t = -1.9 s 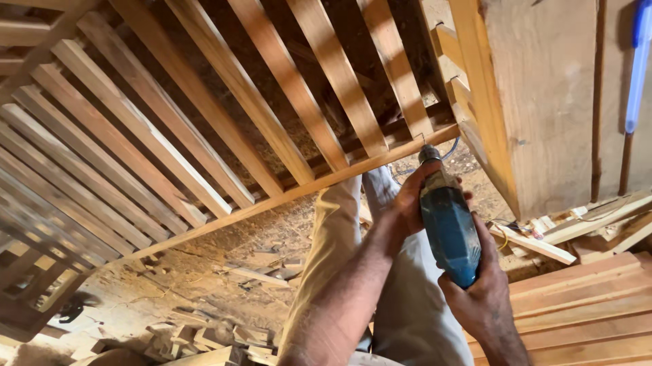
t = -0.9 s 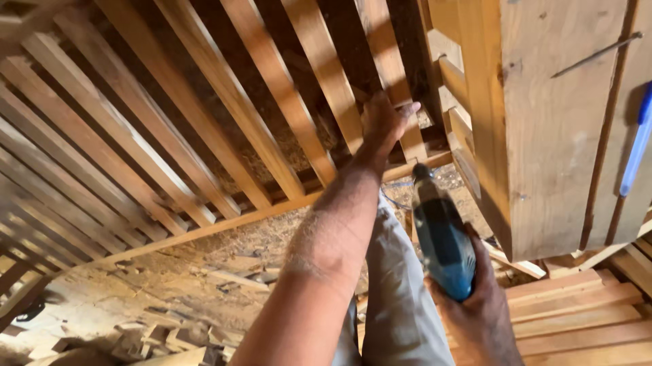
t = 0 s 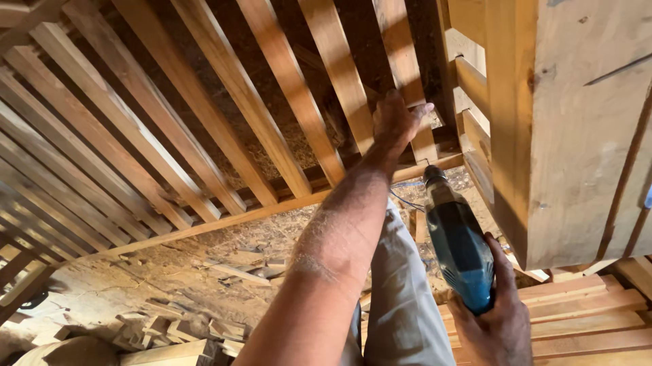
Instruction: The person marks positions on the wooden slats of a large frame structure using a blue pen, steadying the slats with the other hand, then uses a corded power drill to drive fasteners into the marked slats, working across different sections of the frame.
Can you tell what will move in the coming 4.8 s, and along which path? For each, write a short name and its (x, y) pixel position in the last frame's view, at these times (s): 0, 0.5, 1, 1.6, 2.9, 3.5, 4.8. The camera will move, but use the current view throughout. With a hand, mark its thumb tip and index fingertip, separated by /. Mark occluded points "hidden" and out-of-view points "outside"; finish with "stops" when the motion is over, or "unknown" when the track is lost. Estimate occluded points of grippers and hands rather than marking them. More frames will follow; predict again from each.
blue corded power drill: (457, 242) (456, 244) (456, 245) (465, 245) outside outside (466, 257)
wooden slat: (403, 63) (403, 67) (401, 64) (401, 64) (401, 64) (401, 64) (406, 88)
left hand: (432, 106)/(398, 99) (433, 104)/(398, 96) (428, 185)/(442, 166) (436, 154)/(444, 139) outside outside/(339, 356) (418, 115)/(389, 112)
right hand: (452, 292)/(495, 239) (454, 299)/(491, 240) (457, 301)/(494, 240) (472, 305)/(503, 240) outside outside (467, 313)/(501, 256)

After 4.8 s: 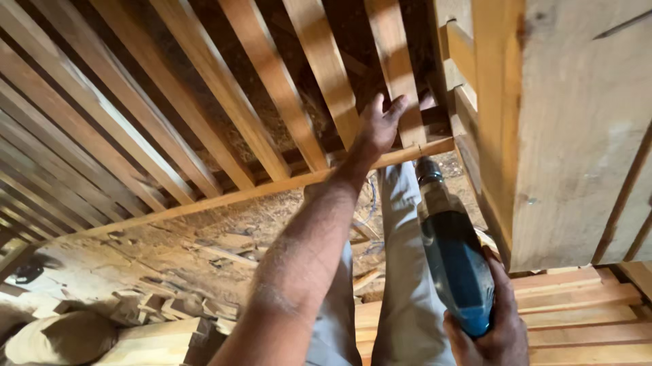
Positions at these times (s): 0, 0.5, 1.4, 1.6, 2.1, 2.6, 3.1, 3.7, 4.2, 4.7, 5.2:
blue corded power drill: (454, 254) (455, 248) (461, 248) (462, 248) (454, 241) (444, 234) (445, 230) (447, 229) (449, 229) (446, 233) (502, 258)
wooden slat: (395, 59) (397, 58) (397, 58) (398, 59) (398, 63) (395, 50) (396, 55) (397, 56) (397, 63) (395, 55) (389, 22)
left hand: (411, 93)/(381, 90) (414, 91)/(386, 85) (416, 94)/(387, 88) (417, 94)/(388, 87) (417, 94)/(391, 88) (417, 94)/(394, 89) (418, 93)/(391, 86) (418, 96)/(392, 91) (417, 97)/(393, 93) (415, 96)/(395, 91) (412, 81)/(396, 76)
right hand: (452, 315)/(493, 255) (454, 308)/(492, 245) (459, 309)/(492, 255) (462, 309)/(494, 252) (443, 294)/(487, 243) (432, 283)/(479, 225) (435, 281)/(479, 219) (436, 278)/(481, 217) (439, 282)/(486, 220) (448, 295)/(492, 234) (503, 289)/(550, 230)

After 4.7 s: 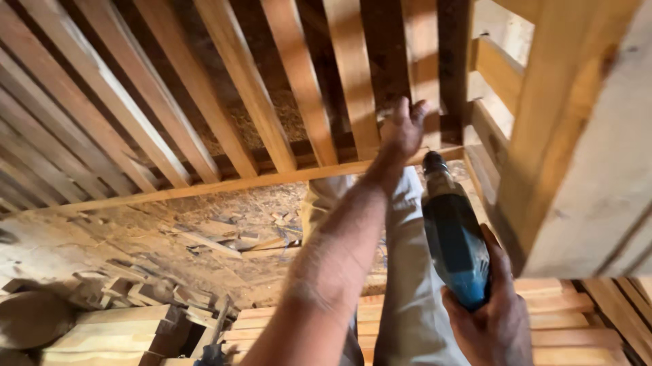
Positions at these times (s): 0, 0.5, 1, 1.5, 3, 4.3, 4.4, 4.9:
blue corded power drill: (452, 236) (509, 263) outside outside outside outside outside outside
wooden slat: (423, 59) (423, 25) outside outside outside outside outside outside
left hand: (428, 100)/(406, 94) (427, 86)/(410, 79) (449, 43)/(402, 12) (460, 44)/(416, 25) (455, 53)/(417, 21) (463, 54)/(425, 25) (462, 50)/(422, 24) (461, 51)/(419, 18)
right hand: (451, 296)/(495, 241) (509, 293)/(557, 241) (524, 38)/outside outside outside outside outside outside

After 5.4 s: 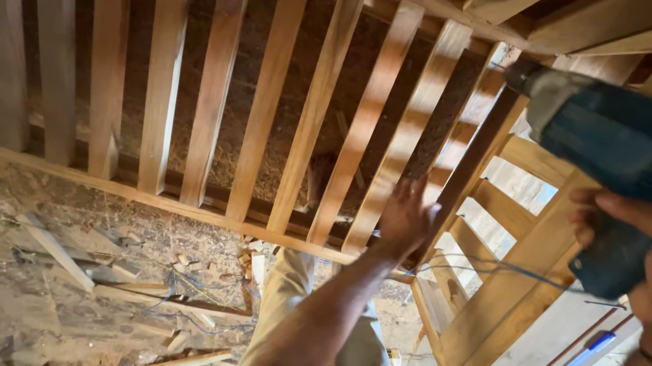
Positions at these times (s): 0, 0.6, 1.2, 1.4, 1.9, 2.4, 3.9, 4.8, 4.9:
blue corded power drill: (596, 137) (576, 56) (578, 46) (574, 31) (575, 19) (562, 22) (532, 288) (376, 349) (376, 350)
wooden slat: (407, 137) (413, 130) (414, 130) (412, 131) (412, 133) (412, 133) (397, 162) (381, 184) (381, 185)
left hand: (438, 202)/(422, 167) (395, 192)/(387, 148) (395, 193)/(386, 149) (397, 193)/(387, 150) (395, 193)/(387, 150) (396, 191)/(388, 149) (402, 188)/(388, 146) stops
right hand: (606, 203)/(577, 204) (585, 99)/(565, 113) (586, 89)/(568, 104) (579, 68)/(573, 93) (571, 50)/(573, 60) (558, 52)/(554, 67) outside/(538, 354) outside/(402, 356) outside/(402, 357)

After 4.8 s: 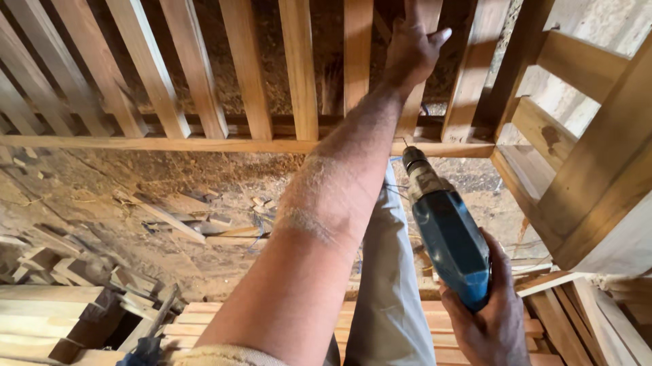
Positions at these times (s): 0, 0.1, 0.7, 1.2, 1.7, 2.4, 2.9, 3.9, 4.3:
blue corded power drill: (448, 232) (449, 232) (446, 232) (421, 226) (421, 219) (424, 223) (448, 298) (380, 236) (384, 231)
wooden slat: (483, 46) (483, 46) (483, 46) (483, 46) (483, 46) (483, 46) (508, 79) (512, 57) (512, 57)
wooden slat: (421, 36) (421, 37) (423, 38) (423, 37) (425, 34) (423, 21) (471, 81) (484, 55) (484, 55)
left hand: (453, 22)/outside (454, 22)/outside (454, 20)/outside (456, 21)/outside (453, 24)/outside (446, 26)/outside (520, 52)/outside (381, 44)/(359, 40) (382, 48)/(361, 38)
right hand: (449, 288)/(485, 233) (448, 288)/(485, 234) (445, 291)/(482, 235) (411, 276)/(457, 220) (409, 264)/(455, 212) (417, 271)/(461, 220) (445, 317)/(483, 269) (382, 295)/(419, 238) (386, 292)/(421, 237)

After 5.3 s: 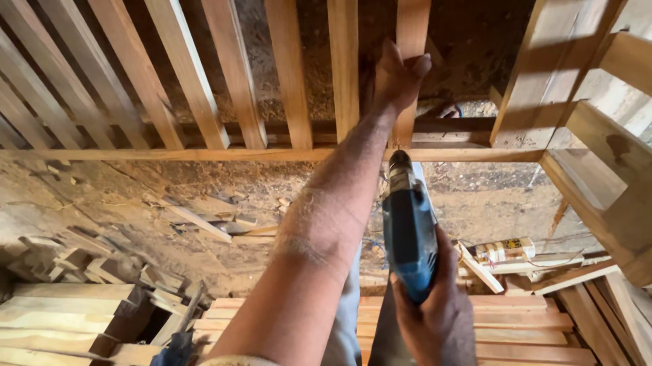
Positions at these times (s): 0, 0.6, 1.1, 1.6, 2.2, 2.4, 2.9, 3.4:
blue corded power drill: (409, 229) (412, 226) (415, 225) (518, 197) outside outside outside outside
left hand: (428, 54)/(404, 45) (428, 59)/(404, 50) (427, 56)/(403, 44) (422, 51)/(392, 26) (436, 52)/(392, 9) stops
right hand: (396, 276)/(443, 226) (403, 270)/(448, 221) (411, 277)/(453, 223) (536, 228)/(595, 180) outside outside outside outside

